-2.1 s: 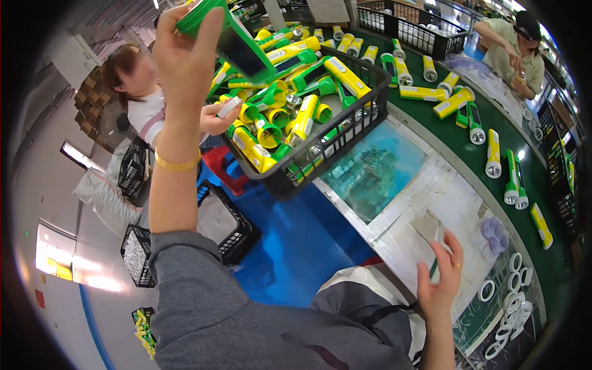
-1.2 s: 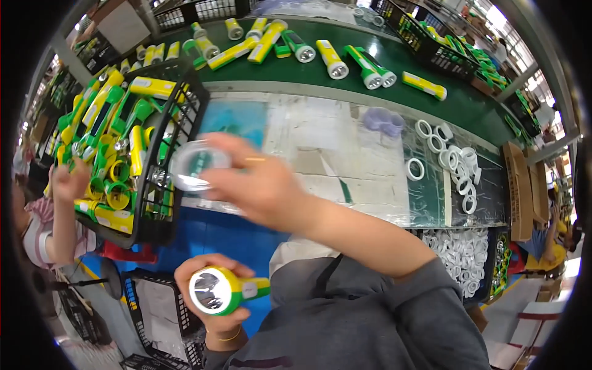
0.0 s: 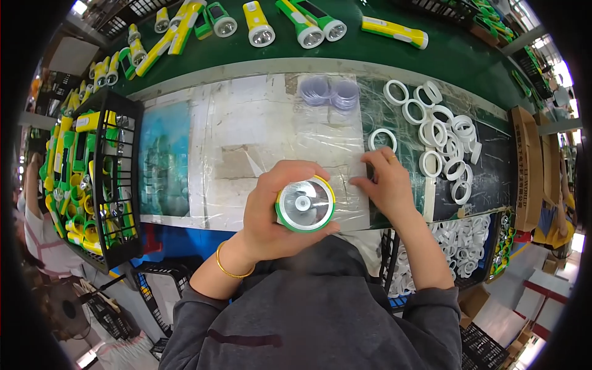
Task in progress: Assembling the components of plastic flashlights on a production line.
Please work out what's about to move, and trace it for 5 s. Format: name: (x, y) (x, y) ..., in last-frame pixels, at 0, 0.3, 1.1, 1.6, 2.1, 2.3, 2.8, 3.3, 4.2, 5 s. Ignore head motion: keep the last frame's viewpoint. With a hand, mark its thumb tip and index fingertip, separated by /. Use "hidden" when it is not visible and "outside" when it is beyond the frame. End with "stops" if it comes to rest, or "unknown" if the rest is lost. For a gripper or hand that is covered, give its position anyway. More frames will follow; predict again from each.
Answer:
green and yellow flashlight: (305, 205) (294, 198) (307, 199) (309, 209) (304, 211) (311, 213) (300, 217) (274, 221) (321, 221) (305, 209)
white plastic ring: (382, 142) (382, 142) (382, 142) (382, 142) (382, 142) (382, 142) (382, 142) (382, 142) (382, 142) (330, 205)
clear plastic lens: hidden hidden hidden hidden hidden hidden hidden hidden (327, 219) (314, 208)
left hand: (334, 225)/(312, 172) (327, 221)/(300, 167) (333, 238)/(313, 165) (299, 218)/(312, 171) (302, 225)/(311, 176) (316, 236)/(319, 177) (305, 238)/(305, 188) (286, 235)/(276, 189) (338, 239)/(332, 187) (327, 240)/(318, 176)
right hand: (359, 177)/(362, 158) (377, 134)/(377, 129) (374, 138)/(377, 131) (354, 183)/(345, 177) (332, 239)/(315, 212) (332, 237)/(320, 215) (386, 140)/(386, 127) (308, 141)/(310, 130) (336, 214)/(342, 193) (348, 233)/(324, 177)

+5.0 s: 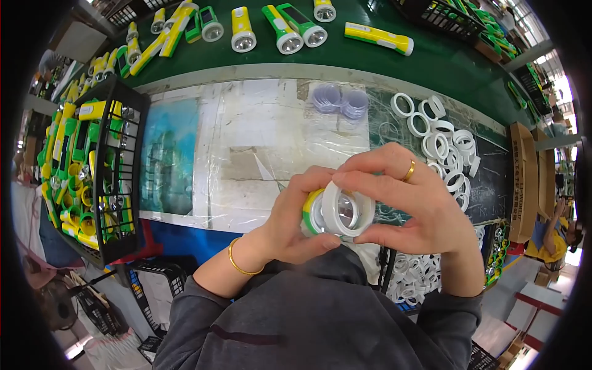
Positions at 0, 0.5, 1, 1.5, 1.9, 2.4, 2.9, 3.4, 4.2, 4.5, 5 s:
green and yellow flashlight: (319, 213) (321, 211) (325, 207) (324, 204) (322, 223) (330, 227) (321, 232) (342, 206) (216, 137) (213, 68) (220, 20)
white plastic ring: (348, 209) (332, 211) (335, 205) (338, 161) (332, 162) (374, 186) (351, 171) (360, 176) (198, 90) (215, 63) (232, 3)
clear plastic lens: (328, 212) (339, 208) (343, 203) (338, 157) (333, 155) hidden hidden hidden (204, 87) (219, 67) hidden
left hand: (339, 243)/(334, 181) (355, 228)/(344, 180) (360, 212)/(344, 174) (358, 200)/(350, 172) (356, 207)/(362, 189) (362, 234)/(369, 211) (335, 219)/(358, 214) (361, 217)/(349, 184) (222, 140)/(250, 102) (244, 88)/(210, 48) (225, 12)/(209, 11)
right hand: (360, 237)/(344, 182) (353, 236)/(319, 193) (336, 246)/(333, 180) (402, 112)/(359, 117) (355, 122)/(328, 142) (403, 219)/(351, 148) (364, 168)/(330, 146) (364, 174)/(356, 158) (370, 178)/(353, 155) (373, 183)/(367, 163) (366, 187)/(365, 179)

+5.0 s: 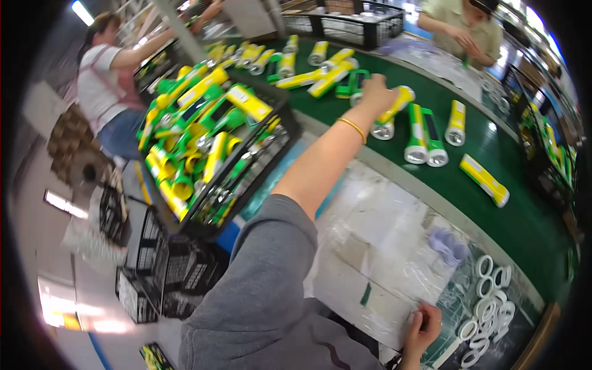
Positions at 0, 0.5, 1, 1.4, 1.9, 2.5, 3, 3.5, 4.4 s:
green and yellow flashlight: hidden hidden (324, 286) (404, 331) (414, 342) (409, 344) (408, 338) (405, 336) (407, 341)
clear plastic lens: hidden hidden hidden (464, 286) (464, 286) (464, 286) (464, 286) (459, 288) (410, 343)
left hand: (399, 98)/(385, 86) (221, 161)/(212, 151) (348, 302)/(347, 271) (362, 358)/(420, 302) (402, 362)/(440, 327) outside/(430, 336) (402, 355)/(429, 331) (395, 363)/(426, 324) (401, 364)/(432, 333)
right hand: (421, 313)/(424, 307) (423, 306)/(423, 301) (414, 329)/(413, 285) (396, 335)/(433, 309) (416, 358)/(433, 349) (399, 361)/(411, 351) (411, 351)/(424, 338) (458, 292)/(466, 287) (418, 337)/(432, 338)

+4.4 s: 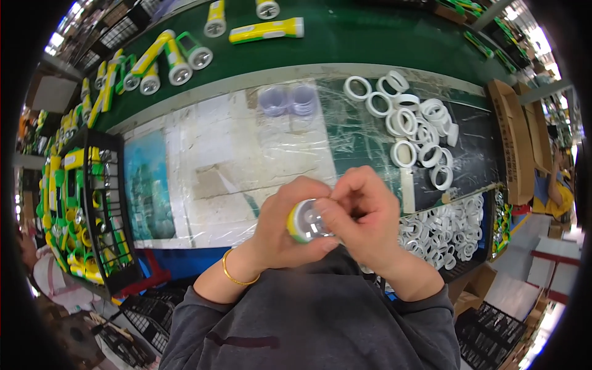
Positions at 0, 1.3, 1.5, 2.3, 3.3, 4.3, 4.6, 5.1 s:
green and yellow flashlight: (308, 221) (303, 220) (310, 222) (308, 192) (303, 202) (291, 185) (296, 243) (300, 195)
white plastic ring: (403, 154) (312, 218) (312, 224) (320, 186) (317, 199) (302, 132) (306, 224) (314, 145)
clear plastic lens: (315, 219) (314, 216) (320, 218) (316, 187) hidden (304, 127) (308, 131) (314, 137)
left hand: (337, 247)/(327, 190) (323, 265)/(305, 166) (335, 251)/(331, 195) (340, 216)/(318, 176) (333, 231)/(328, 183) (315, 171)/(324, 150) (332, 230)/(334, 193) (335, 188)/(332, 172)
right hand: (319, 207)/(336, 196) (335, 249)/(287, 223) (328, 248)/(281, 223) (301, 234)/(304, 157) (295, 243)/(294, 183) (296, 128)/(292, 102) (303, 236)/(303, 203) (307, 122)/(313, 114)

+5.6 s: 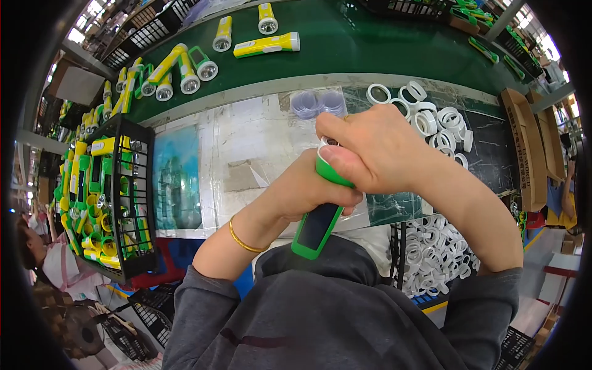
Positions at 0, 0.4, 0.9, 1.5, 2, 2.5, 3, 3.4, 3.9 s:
green and yellow flashlight: (325, 202) (325, 174) (328, 163) (326, 151) (322, 199) (323, 167) (342, 165) (336, 173) (331, 192)
white plastic ring: (333, 148) (342, 148) (340, 147) hidden hidden (330, 129) (347, 143) (352, 149) (343, 147)
clear plastic lens: (343, 138) (343, 140) (345, 140) hidden hidden hidden hidden (355, 143) hidden
left hand: (355, 191)/(355, 175) (352, 187)/(350, 166) (357, 174)/(348, 145) (351, 151)/(344, 128) (352, 192)/(356, 174) (355, 167)/(349, 149) (371, 190)/(369, 155) (361, 181)/(361, 155) (363, 187)/(365, 162)
right hand: (323, 159)/(332, 142) (327, 153)/(351, 127) (323, 157)/(341, 117) (304, 126)/(342, 117) (315, 145)/(337, 135) (314, 134)/(348, 129) (330, 174)/(353, 140) (355, 161)/(339, 108) (333, 147)/(353, 113)

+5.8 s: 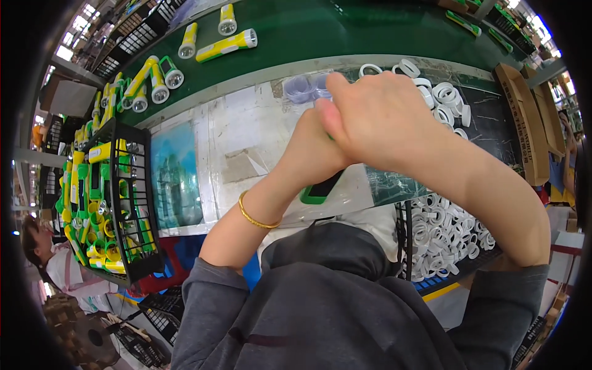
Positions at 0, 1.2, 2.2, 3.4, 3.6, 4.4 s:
green and yellow flashlight: (330, 165) (345, 141) (325, 176) (339, 183) (341, 177) (332, 165)
white plastic ring: hidden (376, 125) (339, 126) (352, 180) (353, 173) (386, 128)
clear plastic lens: hidden (383, 122) hidden (357, 182) (360, 176) (334, 163)
left hand: (368, 150)/(367, 126) (363, 154)/(358, 122) (364, 169)/(368, 155) (357, 211)/(368, 172) (363, 202)/(368, 165) (355, 201)/(347, 143)
right hand: (326, 109)/(346, 98) (363, 123)/(374, 100) (326, 115)/(336, 112) (351, 213)/(331, 156) (356, 214)/(336, 152) (389, 156)/(369, 116)

